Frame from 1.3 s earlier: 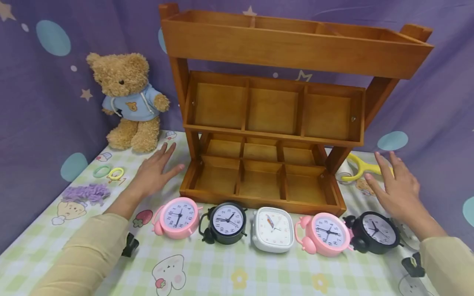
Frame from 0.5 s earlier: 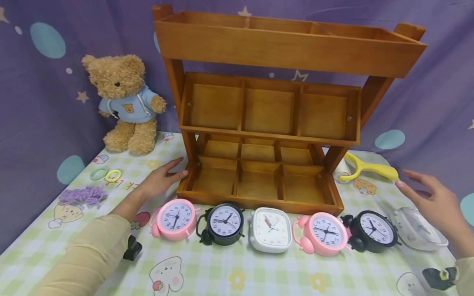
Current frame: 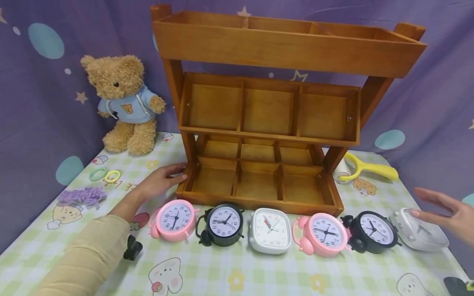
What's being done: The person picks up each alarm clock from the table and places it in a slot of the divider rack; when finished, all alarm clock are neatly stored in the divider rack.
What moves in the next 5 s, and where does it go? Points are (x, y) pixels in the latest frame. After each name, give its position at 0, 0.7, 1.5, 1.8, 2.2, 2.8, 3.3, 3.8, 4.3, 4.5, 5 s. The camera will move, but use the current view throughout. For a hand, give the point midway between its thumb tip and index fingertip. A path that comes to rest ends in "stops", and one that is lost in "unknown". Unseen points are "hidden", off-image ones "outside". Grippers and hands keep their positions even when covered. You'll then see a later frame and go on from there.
white square alarm clock: (420, 229) (420, 228) (421, 227) (426, 219) (412, 205) (356, 184) (316, 181) (276, 176) (240, 171) (231, 169) (217, 170)
right hand: (410, 196) (407, 214) (404, 213) (407, 204) (398, 195) (344, 179) (306, 174) (267, 170) (230, 166) (221, 164) (207, 165)

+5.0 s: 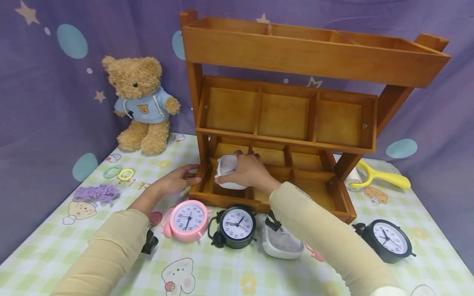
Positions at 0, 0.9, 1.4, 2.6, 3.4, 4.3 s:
white square alarm clock: (233, 172) (222, 177) (223, 178) (228, 180) stops
right hand: (221, 167) (212, 174) (213, 174) (241, 165) (283, 172) (353, 191)

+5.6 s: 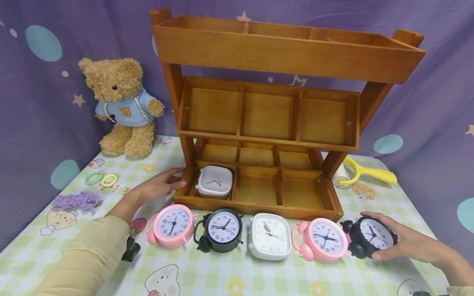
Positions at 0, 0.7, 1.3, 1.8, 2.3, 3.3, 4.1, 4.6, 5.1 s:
black twin-bell alarm clock: (373, 236) (385, 229) (378, 206) (337, 193) (302, 181) (262, 179) (257, 182) stops
right hand: (362, 230) (373, 224) (365, 200) (327, 189) (293, 179) (255, 176) (249, 179) (249, 181) (252, 178)

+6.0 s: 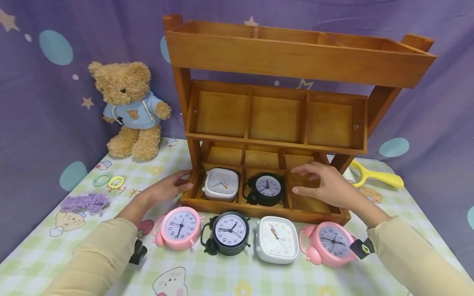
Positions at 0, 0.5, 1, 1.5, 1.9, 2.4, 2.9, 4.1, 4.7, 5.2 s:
pink twin-bell alarm clock: (331, 243) (331, 243) (331, 243) (331, 243) (332, 242) (333, 241) (335, 242) (333, 193) (318, 189) (312, 192)
right hand: (287, 182) (309, 191) (323, 206) (333, 225) (329, 237) (326, 242) (327, 241) (326, 192) (309, 189) (303, 193)

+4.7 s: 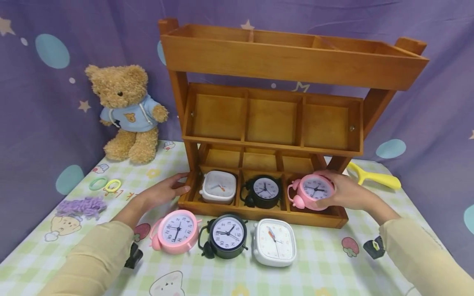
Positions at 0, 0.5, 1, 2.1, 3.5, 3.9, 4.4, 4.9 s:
white square alarm clock: (275, 242) (275, 242) (275, 242) (275, 242) (277, 247) (281, 230) (267, 180) (245, 131)
right hand: (307, 191) (300, 195) (302, 192) (282, 227) (268, 246) (272, 230) (260, 182) (239, 132)

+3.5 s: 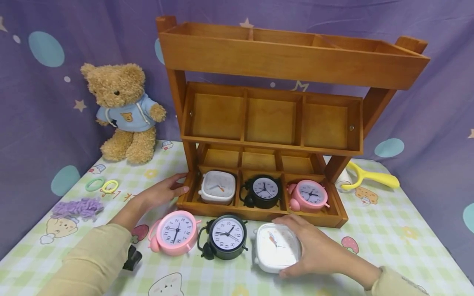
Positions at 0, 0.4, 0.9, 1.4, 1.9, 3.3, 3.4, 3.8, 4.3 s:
white square alarm clock: (277, 247) (281, 230) (268, 181) (246, 131) (226, 112) (215, 113) (214, 114) (216, 118) (216, 118)
right hand: (268, 247) (272, 231) (260, 182) (239, 132) (219, 112) (208, 113) (208, 113) (208, 110) (216, 119)

